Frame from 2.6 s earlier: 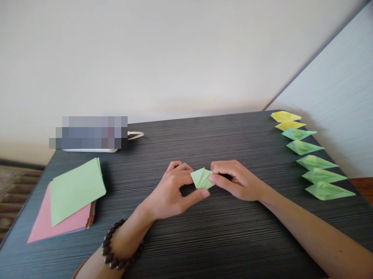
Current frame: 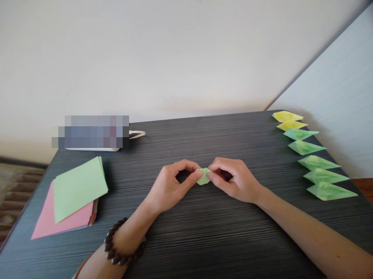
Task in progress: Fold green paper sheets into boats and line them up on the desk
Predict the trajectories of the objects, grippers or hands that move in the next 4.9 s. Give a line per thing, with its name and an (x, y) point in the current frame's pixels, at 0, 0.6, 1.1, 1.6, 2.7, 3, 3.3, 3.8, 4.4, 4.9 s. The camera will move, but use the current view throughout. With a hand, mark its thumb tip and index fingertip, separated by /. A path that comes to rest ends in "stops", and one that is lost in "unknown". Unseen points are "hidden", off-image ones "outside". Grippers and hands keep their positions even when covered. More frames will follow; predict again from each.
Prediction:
green paper boat: (203, 177) (203, 177) (202, 165) (199, 159) (197, 170) (200, 173) (201, 174) stops
left hand: (201, 173)/(201, 173) (198, 170)/(200, 173) (187, 161)/(188, 163) (179, 156)/(181, 159) (197, 174)/(195, 165) (195, 170)/(197, 169) (196, 173)/(199, 172) (199, 179)/(199, 177) (197, 179)/(203, 183) (194, 180)/(202, 183)
right hand: (208, 177)/(210, 179) (208, 174)/(208, 175) (216, 165)/(215, 163) (219, 161)/(218, 158) (210, 174)/(209, 173) (207, 172)/(206, 172) (208, 171)/(206, 172) (204, 177)/(208, 177) (209, 175)/(208, 175) (213, 174)/(210, 176)

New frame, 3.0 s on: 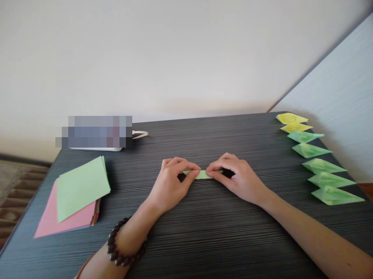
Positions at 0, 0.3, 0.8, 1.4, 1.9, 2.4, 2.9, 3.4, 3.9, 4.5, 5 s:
left hand: (198, 171)/(200, 171) (199, 174)/(202, 173) (202, 180)/(201, 179) (200, 181)/(205, 185) (196, 182)/(205, 184) (200, 183)/(202, 170) (200, 179)/(203, 177) (199, 175)/(201, 174) (198, 178)/(197, 181) (199, 181)/(199, 181) (200, 180)/(198, 181)
right hand: (210, 174)/(209, 174) (211, 173)/(209, 174) (207, 179)/(211, 179) (212, 177)/(211, 177) (216, 176)/(213, 177) (212, 175)/(212, 170) (209, 181)/(209, 179) (209, 178)/(208, 179) (207, 178)/(211, 178) (207, 183)/(211, 181) (209, 181)/(212, 182)

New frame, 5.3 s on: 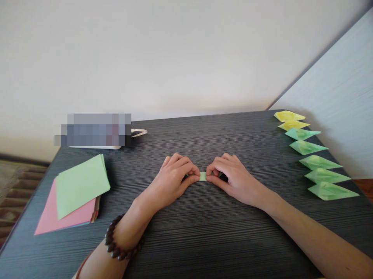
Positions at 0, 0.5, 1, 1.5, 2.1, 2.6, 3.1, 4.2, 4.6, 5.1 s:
left hand: (198, 177)/(197, 178) (195, 176)/(198, 178) (200, 177)/(200, 178) (199, 179)/(201, 172) (194, 178)/(200, 175) (192, 177)/(200, 174) (192, 171)/(198, 170) (193, 178)/(199, 176) (197, 176)/(199, 175) (198, 175)/(199, 176)
right hand: (207, 178)/(209, 179) (208, 178)/(209, 177) (209, 178)/(210, 176) (207, 180)/(207, 172) (211, 177)/(208, 172) (213, 178)/(208, 171) (214, 178)/(208, 178) (212, 182)/(207, 179) (213, 176)/(208, 176) (211, 176)/(206, 175)

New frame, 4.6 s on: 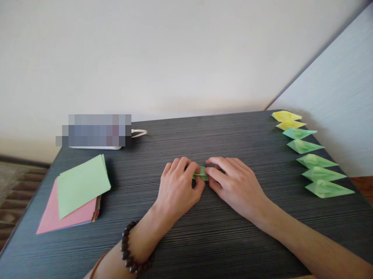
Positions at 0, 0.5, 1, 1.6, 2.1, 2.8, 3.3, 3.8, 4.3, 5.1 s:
green paper boat: (202, 174) (203, 174) (204, 173) (203, 173) (202, 173) (202, 172) (203, 173) (202, 167) stops
left hand: (196, 175)/(198, 175) (197, 175)/(198, 175) (199, 174)/(200, 173) (195, 173)/(198, 173) (192, 173)/(197, 173) (192, 175)/(196, 176) (194, 174)/(198, 173) (189, 171)/(190, 167) (187, 167)/(191, 166) (190, 168)/(191, 161)
right hand: (212, 175)/(207, 175) (210, 175)/(205, 174) (209, 174)/(205, 173) (209, 174)/(206, 172) (209, 174)/(205, 173) (209, 174)/(206, 174) (209, 174)/(205, 173) (214, 174)/(211, 166) (215, 167)/(212, 163) (215, 165)/(213, 163)

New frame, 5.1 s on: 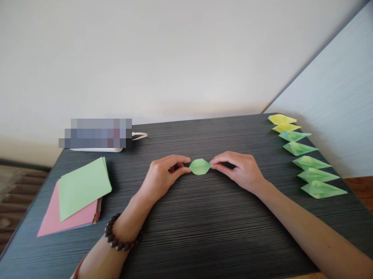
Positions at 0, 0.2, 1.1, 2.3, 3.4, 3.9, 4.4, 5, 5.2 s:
green paper boat: (199, 167) (200, 164) (235, 195) (330, 215) hidden hidden hidden (333, 216) (333, 216)
green paper sheet: (84, 188) (84, 188) (84, 188) (84, 188) (98, 179) (95, 182) (102, 165) (187, 161) (185, 164)
left hand: (189, 170)/(190, 163) (189, 169)/(190, 169) (197, 175)/(197, 171) (208, 186)/(212, 186) (204, 181)/(208, 181) (204, 181)/(208, 180) (198, 181)/(202, 180) (181, 156)/(181, 146) (180, 157)/(178, 155)
right hand: (214, 167)/(211, 165) (217, 162)/(212, 161) (266, 205)/(257, 197) (361, 222)/(363, 216) (102, 198)/(92, 189) (94, 202)/(105, 202) (110, 156)/(114, 154) (200, 148)/(201, 147) (194, 157)/(194, 146)

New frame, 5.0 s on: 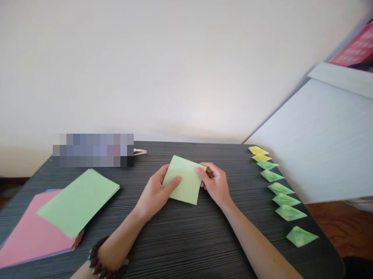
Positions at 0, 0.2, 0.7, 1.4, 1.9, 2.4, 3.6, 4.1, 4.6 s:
green paper sheet: (184, 180) (182, 182) (184, 182) (183, 179) (188, 167) (191, 164) (190, 175) (193, 180) (196, 199)
left hand: (182, 175)/(180, 165) (180, 175)/(177, 174) (181, 178)/(179, 174) (180, 173)/(179, 172) (181, 174)/(176, 168) (183, 180)/(178, 186) (180, 178)/(175, 174) unknown
right hand: (197, 169)/(197, 168) (192, 177)/(191, 166) (195, 176)/(188, 170) (193, 175)/(191, 174) (200, 167)/(198, 169) (205, 164)/(202, 165) (200, 171)/(201, 159) (194, 167)/(192, 163) (157, 173)/(153, 174)

